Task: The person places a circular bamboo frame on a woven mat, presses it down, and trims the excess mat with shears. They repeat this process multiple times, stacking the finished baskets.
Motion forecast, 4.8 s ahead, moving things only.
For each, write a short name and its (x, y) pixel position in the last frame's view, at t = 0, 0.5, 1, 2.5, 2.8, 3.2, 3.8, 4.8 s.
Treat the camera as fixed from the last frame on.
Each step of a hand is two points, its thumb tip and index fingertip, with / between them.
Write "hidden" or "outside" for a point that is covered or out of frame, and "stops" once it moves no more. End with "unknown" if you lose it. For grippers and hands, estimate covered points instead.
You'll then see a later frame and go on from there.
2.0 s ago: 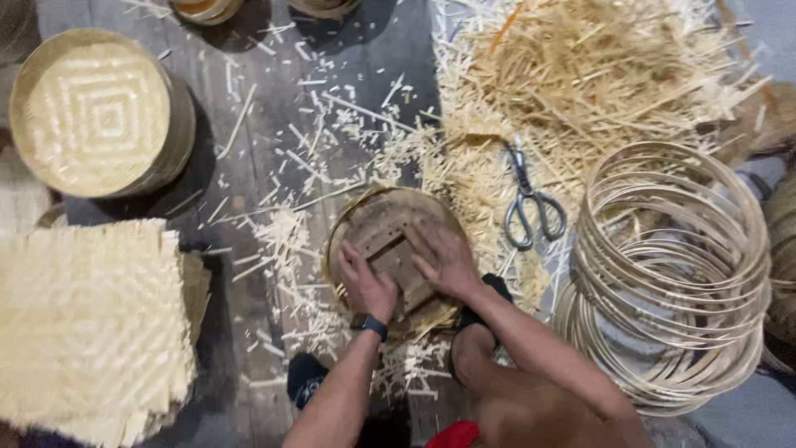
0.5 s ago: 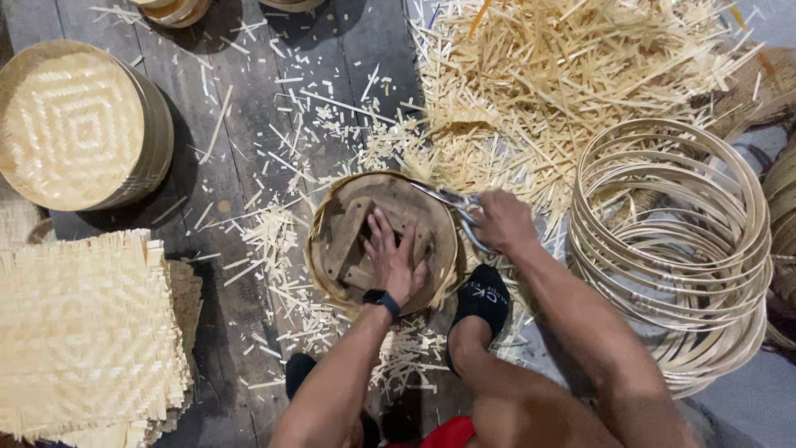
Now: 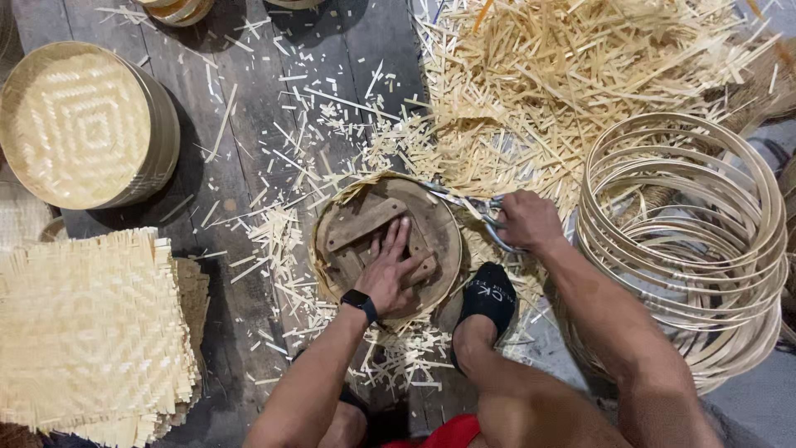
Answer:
metal shears: (476, 207) (475, 209) (462, 201) (438, 201) (451, 204) (447, 203) (432, 203) (468, 195)
left hand: (409, 293)/(431, 247) (430, 270)/(398, 234) (423, 284)/(404, 238) (428, 277)/(399, 226) (419, 294)/(413, 235) (398, 308)/(419, 255) (430, 275)/(394, 241) (398, 317)/(402, 270)
right hand: (476, 219)/(499, 214) (477, 214)/(496, 204) (469, 216)/(489, 198) (470, 214)/(481, 205) (461, 214)/(480, 209) (462, 218)/(478, 209) (457, 217)/(473, 197) (470, 203)/(482, 204)

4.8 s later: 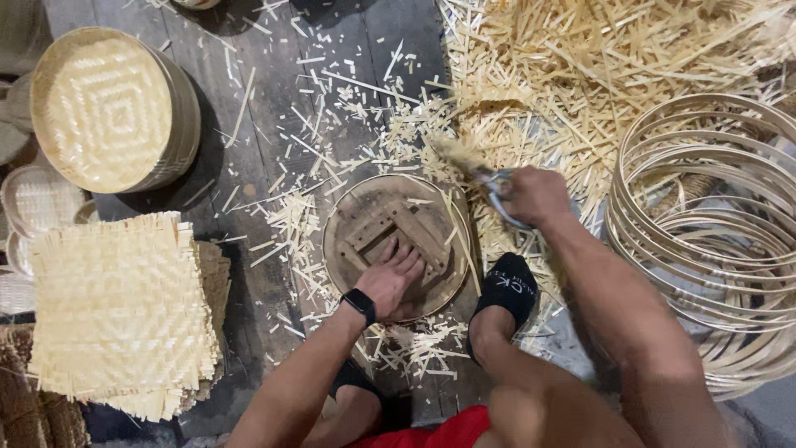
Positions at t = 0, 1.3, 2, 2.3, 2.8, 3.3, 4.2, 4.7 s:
metal shears: (490, 182) (546, 161) stops
round wooden mold: (397, 248) (394, 252) (402, 216) (403, 209) (385, 201) (476, 224) (404, 206) (371, 198)
round woven bamboo basket: (397, 249) (394, 253) (402, 220) (403, 211) (390, 209) (370, 171) (379, 204) (382, 165)
left hand: (414, 306)/(420, 258) (341, 209)/(337, 209) (342, 247)/(345, 256) (383, 277)/(375, 282) (364, 262)/(355, 270) (310, 223)/(304, 204) (435, 209)/(415, 192) (369, 249)/(383, 231)
right hand: (492, 190)/(505, 191) (496, 227)/(501, 218) (474, 228)/(478, 218) (471, 229)/(475, 231) (427, 226)/(440, 193) (550, 202)/(507, 187) (486, 260)/(486, 267) (488, 245)/(486, 253)

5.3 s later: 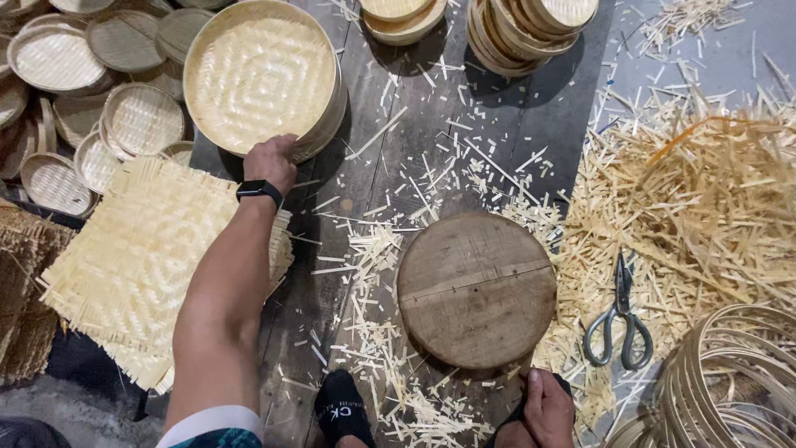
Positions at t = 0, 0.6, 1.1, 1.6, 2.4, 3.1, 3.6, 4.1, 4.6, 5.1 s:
round woven bamboo basket: (261, 77) (263, 94) stops
woven bamboo mat: (149, 264) (149, 264) (161, 256) outside (465, 286) (529, 331) (469, 288) (444, 283) (476, 291) (476, 291)
thin bamboo hoop: hidden hidden hidden hidden hidden hidden hidden (779, 436) outside (744, 311)
left hand: (285, 157)/(297, 134) (297, 238)/(229, 191) (217, 293)/(216, 290) outside (397, 272)/(375, 258) (487, 374)/(492, 373) (400, 279)/(379, 274) (387, 276)/(359, 261) (430, 271)/(385, 227) (488, 259)/(510, 252)
right hand: (535, 372)/(527, 374) (529, 364)/(522, 365) (527, 355)/(518, 354) (524, 353)/(516, 355) (539, 327)/(545, 322) (473, 341)/(483, 306) (465, 342)/(479, 301) (702, 432)/(703, 428) outside outside

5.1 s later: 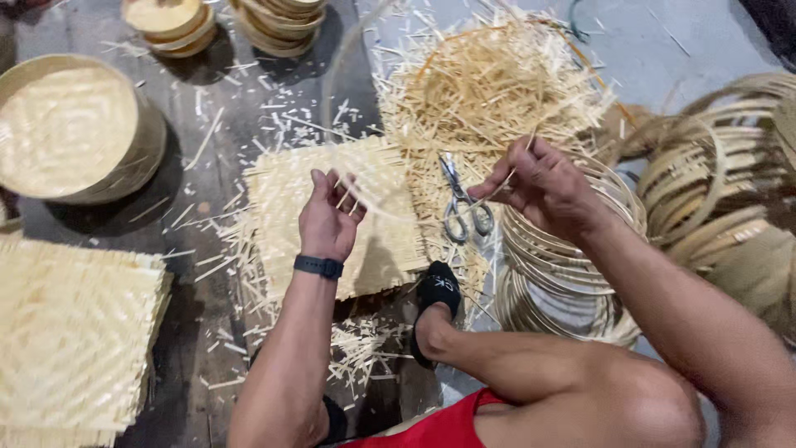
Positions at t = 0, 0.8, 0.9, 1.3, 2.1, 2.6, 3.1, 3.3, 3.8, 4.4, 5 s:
thin bamboo hoop: (429, 106) (341, 173) (336, 174) (335, 216) (336, 220) (334, 218) (342, 215) (338, 218) (339, 226) (336, 224) (333, 222)
left hand: (312, 174)/(337, 171) (223, 179)/(247, 186) (230, 193)/(248, 186) (270, 235)/(265, 228) (276, 236)/(268, 231) (275, 232)/(265, 228) (321, 160)/(321, 158) (323, 159)/(324, 161) (327, 162)/(324, 178) (286, 179)/(285, 203) (258, 209)/(251, 211)
right hand: (516, 160)/(504, 174) (438, 128)/(429, 141) (427, 150)/(424, 145) (397, 198)/(398, 183) (396, 206)/(399, 199) (394, 211)/(394, 199) (330, 301)/(317, 260) (331, 218)/(329, 195) (359, 158)/(369, 170) (349, 211)/(354, 201) (358, 248)/(345, 230)

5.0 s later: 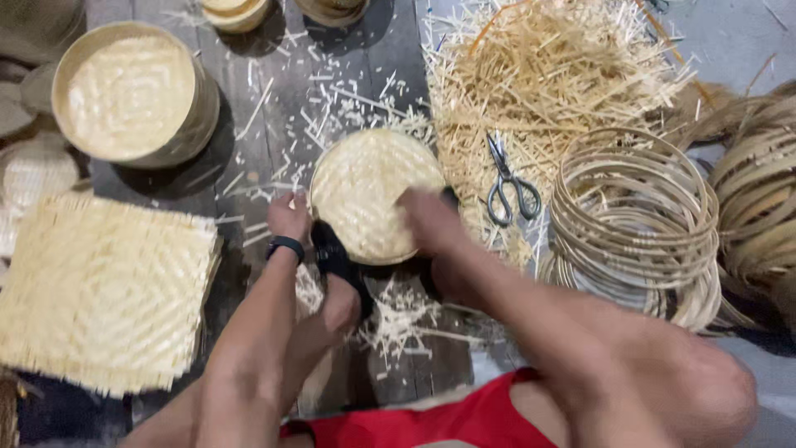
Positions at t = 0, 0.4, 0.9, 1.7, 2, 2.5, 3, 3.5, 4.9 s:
metal shears: (506, 179) (506, 179) (506, 179) (506, 179) (506, 179) (511, 217) (549, 135) (513, 185) (477, 184)
round wooden mold: hidden hidden (389, 172) (394, 224) (393, 234) (380, 234) (378, 231) (376, 232) (385, 225)
woven bamboo mat: (378, 195) (376, 192) (389, 185) (393, 219) (395, 228) (383, 226) stops
thin bamboo hoop: (378, 197) (377, 193) (388, 183) (393, 219) (395, 228) (383, 227) stops
pile of bamboo trimmings: (553, 81) (553, 81) (553, 81) (553, 81) (553, 81) (553, 81) (549, 62) (592, 73) (592, 73)
left hand: (305, 179)/(298, 182) (297, 181)/(303, 193) (269, 184)/(299, 183) (372, 244)/(346, 214) (382, 235)/(348, 212) (423, 233)/(378, 195) (420, 235)/(377, 193) (423, 235)/(384, 205) (401, 272)/(413, 229)
right hand: (402, 224)/(389, 205) (459, 178)/(469, 176) (478, 139)/(457, 151) (406, 215)/(395, 177) (454, 197)/(460, 178) (518, 245)/(521, 241) (532, 146)/(555, 154) (495, 192)/(510, 202) (480, 199)/(490, 193)

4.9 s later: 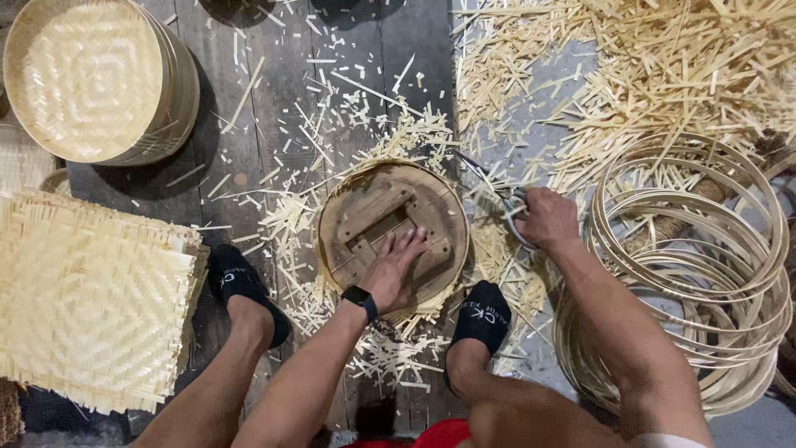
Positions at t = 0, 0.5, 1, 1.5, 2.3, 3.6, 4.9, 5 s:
metal shears: (504, 198) (480, 204) (472, 198) (459, 198) (470, 199) (456, 201) (517, 180) (531, 187)
round wooden mold: (392, 236) (388, 236) (394, 239) (391, 242) (392, 245) (390, 246) (387, 252) (392, 257)
woven bamboo mat: (392, 239) (388, 236) (393, 239) (390, 242) (391, 245) (390, 246) (386, 253) (391, 258)
thin bamboo hoop: (392, 239) (388, 238) (394, 241) (391, 243) (392, 247) (390, 247) (386, 253) (391, 258)
left hand: (406, 290)/(423, 245) (444, 254)/(408, 219) (431, 284)/(417, 233) (410, 302)/(416, 251) (430, 278)/(408, 216) (428, 281)/(405, 233) (386, 301)/(404, 268) (394, 275)/(394, 265)
right hand: (505, 212)/(518, 205) (489, 214)/(506, 204) (488, 216)/(504, 196) (478, 209)/(497, 196) (482, 210)/(496, 193) (482, 223)/(495, 194) (509, 203)/(535, 207) (513, 208)/(549, 205)

